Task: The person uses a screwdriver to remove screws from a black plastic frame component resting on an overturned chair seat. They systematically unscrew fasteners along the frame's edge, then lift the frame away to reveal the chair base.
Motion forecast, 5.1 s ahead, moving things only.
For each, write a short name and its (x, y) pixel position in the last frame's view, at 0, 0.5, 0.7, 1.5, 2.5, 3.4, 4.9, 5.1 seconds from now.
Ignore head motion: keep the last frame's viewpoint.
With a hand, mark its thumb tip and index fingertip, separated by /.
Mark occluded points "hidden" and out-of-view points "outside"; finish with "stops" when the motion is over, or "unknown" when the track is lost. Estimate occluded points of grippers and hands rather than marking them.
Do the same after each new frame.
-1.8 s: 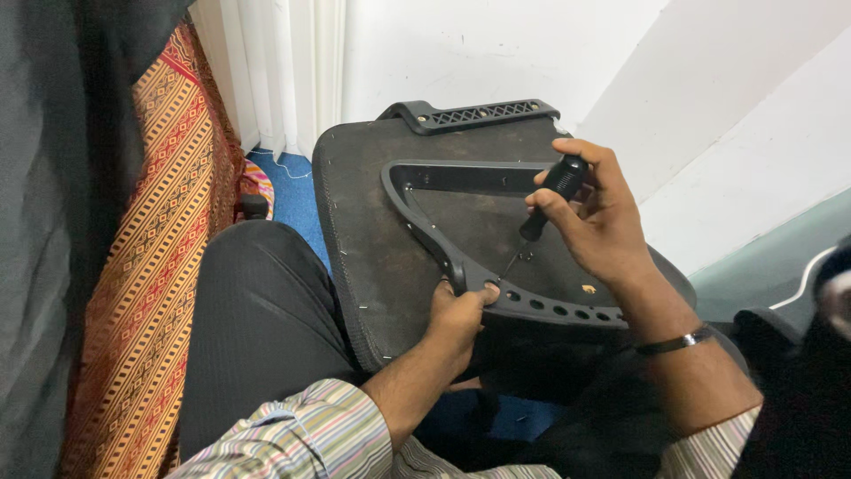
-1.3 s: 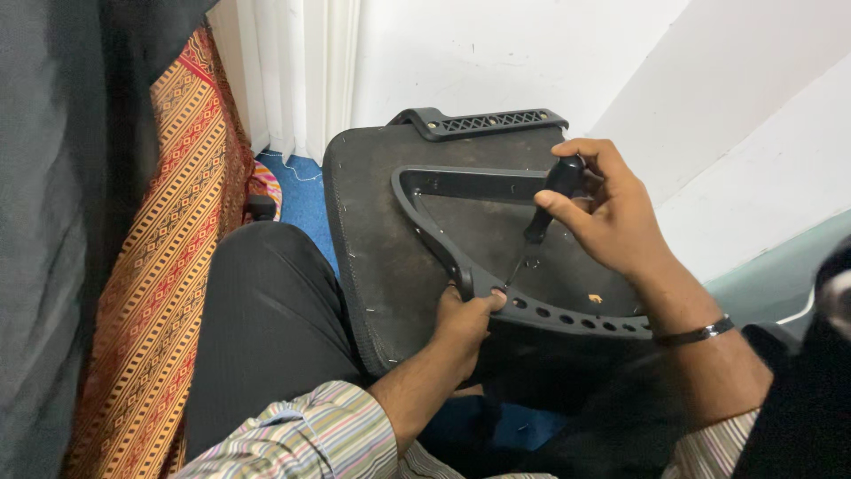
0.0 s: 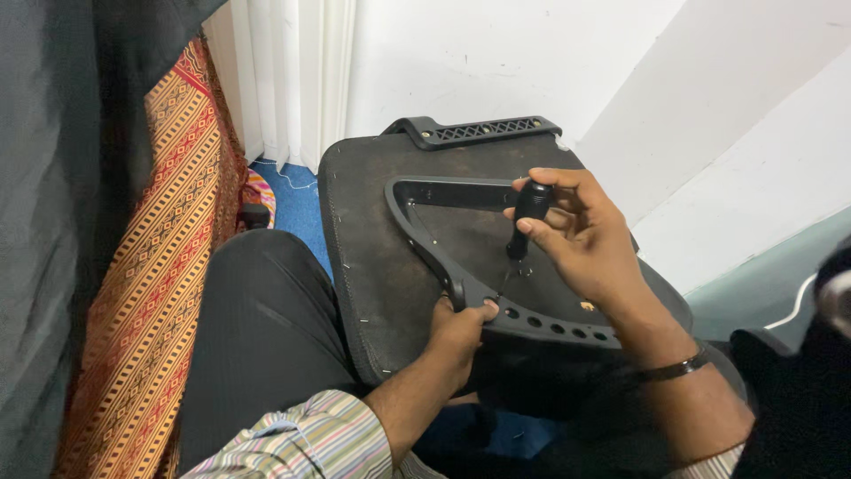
black-handled screwdriver: (525, 224) (569, 205) (566, 258) (526, 284) (531, 282) (575, 267) (561, 285) (572, 271)
black plastic armrest frame: (469, 283) (471, 278) (473, 279) (459, 252) (454, 259) (466, 267) (468, 262) (466, 259)
left hand: (494, 303)/(482, 293) (494, 299)/(478, 297) (497, 295)/(483, 280) (490, 277)/(486, 283) (498, 275)/(498, 282) (493, 279)/(486, 301) (518, 288)/(493, 277) (511, 289)/(480, 274)
right hand: (527, 226)/(536, 178) (554, 221)/(560, 172) (533, 273)/(542, 254) (508, 318)/(514, 292) (501, 306)/(526, 305) (563, 280)/(563, 273) (551, 305)/(556, 312) (554, 289)/(552, 294)

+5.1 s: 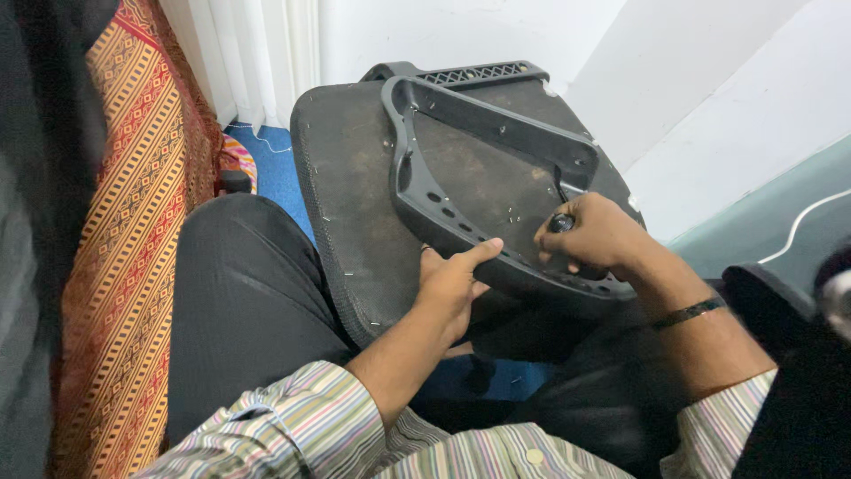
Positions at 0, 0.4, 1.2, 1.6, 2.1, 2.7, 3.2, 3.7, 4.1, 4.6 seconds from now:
black-handled screwdriver: (561, 224) (556, 227) (539, 233) (534, 240) (536, 229) (573, 180) (594, 183) (612, 168) (595, 165) (573, 154)
left hand: (496, 245)/(465, 231) (494, 247)/(465, 235) (491, 256)/(453, 244) (492, 254)/(475, 242) (515, 253)/(492, 264) (502, 251)/(500, 261) (503, 256)/(496, 264) (502, 258)/(495, 260) stops
right hand: (542, 243)/(541, 249) (535, 250)/(531, 256) (527, 263)/(526, 262) (525, 266)/(514, 263) (530, 258)/(515, 254) (562, 210)/(539, 172) (572, 193)/(606, 133) (599, 171)/(654, 94) (577, 176)/(621, 95) (549, 157)/(591, 82)

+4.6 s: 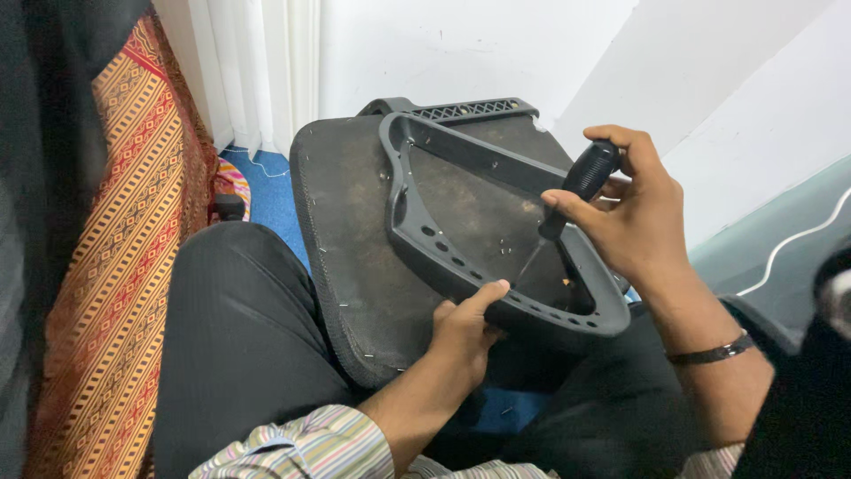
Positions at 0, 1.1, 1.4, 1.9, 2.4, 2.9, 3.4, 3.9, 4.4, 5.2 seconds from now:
black-handled screwdriver: (574, 192) (575, 197) (565, 198) (572, 190) (569, 197) (562, 195) (560, 194) (561, 193) (571, 194) (546, 193)
left hand: (500, 284)/(490, 290) (504, 285)/(499, 292) (501, 289)/(499, 294) (500, 283)/(492, 288) (477, 269)/(487, 283) (489, 276)/(481, 299) (488, 277)/(488, 292) (494, 288)/(481, 296) (479, 278)/(493, 287) (483, 285)/(483, 293)
right hand: (552, 193)/(591, 126) (559, 200)/(597, 133) (556, 200)/(580, 139) (559, 188)/(598, 128) (551, 189)/(586, 140) (561, 193)/(580, 138) (565, 187)/(579, 139) (558, 182)/(586, 136) (570, 188)/(602, 137) (547, 201)/(562, 137)

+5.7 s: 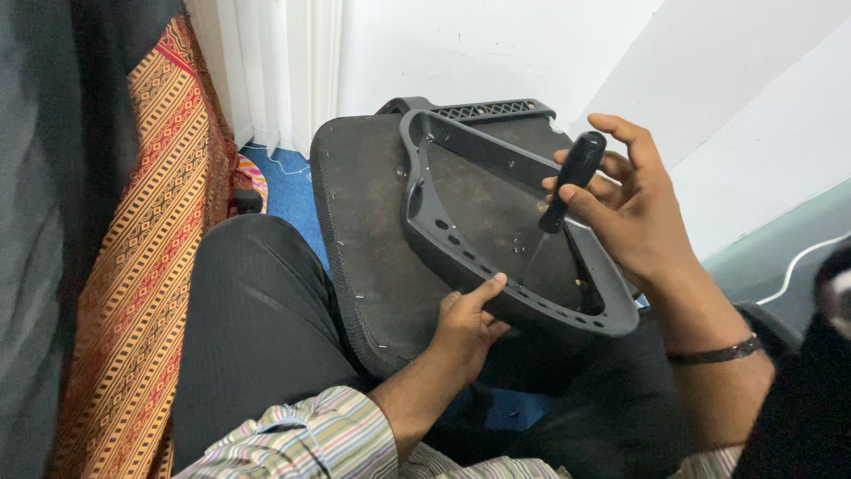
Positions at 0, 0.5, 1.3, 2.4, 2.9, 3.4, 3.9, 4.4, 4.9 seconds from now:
black-handled screwdriver: (569, 185) (568, 192) (603, 287) (536, 298) (567, 260) (558, 231) (540, 233) (566, 296) (554, 282)
black plastic armrest frame: (452, 243) (452, 244) (461, 236) (472, 195) (481, 195) (468, 196) stops
left hand: (497, 279)/(484, 292) (496, 279)/(494, 287) (496, 268)/(490, 274) (487, 270)/(469, 259) (499, 277)/(487, 261) (479, 261)/(480, 269) stops
right hand: (562, 194)/(587, 127) (540, 195)/(585, 141) (582, 322)/(589, 306) (524, 332)/(521, 300) (533, 266)/(535, 272) (539, 239)/(542, 235) (520, 243)/(525, 242) (500, 283)/(493, 282) (496, 280)/(494, 277)

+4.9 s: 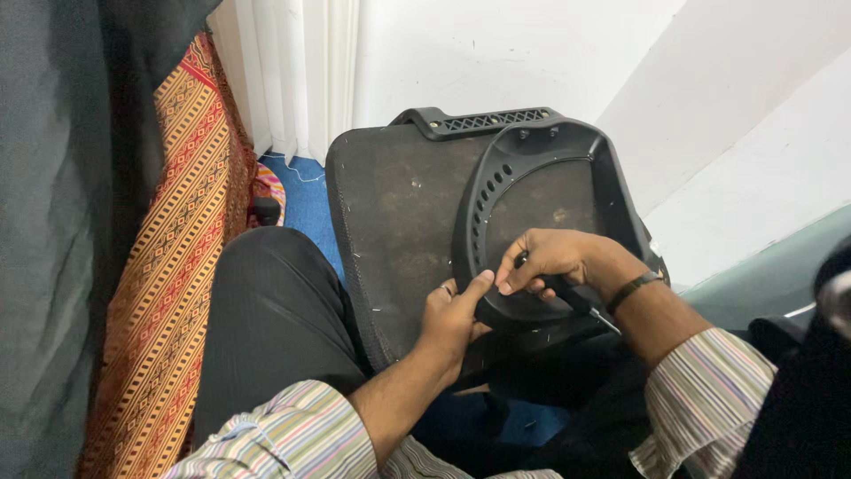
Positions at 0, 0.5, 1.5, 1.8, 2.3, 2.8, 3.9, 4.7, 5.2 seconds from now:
black-handled screwdriver: (565, 293) (563, 280) (607, 207) (605, 219) (604, 224) (604, 221) (585, 215) (581, 204) (579, 210)
right hand: (506, 291)/(504, 288) (502, 296)/(507, 291) (596, 206)/(647, 148) (604, 217)/(653, 164) (605, 220)/(646, 171) (586, 216)/(638, 175) (587, 213)/(595, 184) (581, 202)/(579, 163) (576, 207)/(600, 186)

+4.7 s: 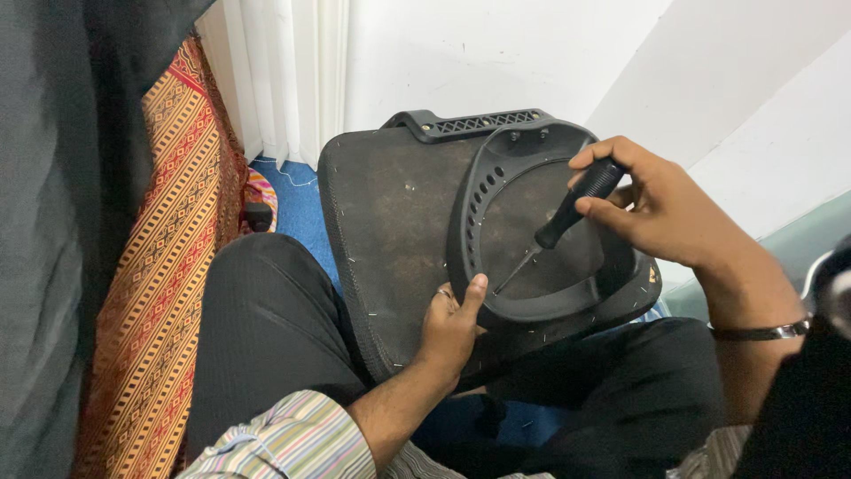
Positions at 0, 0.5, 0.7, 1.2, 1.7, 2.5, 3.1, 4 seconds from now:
right hand: (571, 207)/(569, 169) (567, 212)/(591, 191) (563, 219)/(579, 195) (549, 210)/(555, 174) (550, 220)/(546, 193) (549, 190)/(557, 183) (558, 208)/(553, 186) (570, 202)/(562, 150)

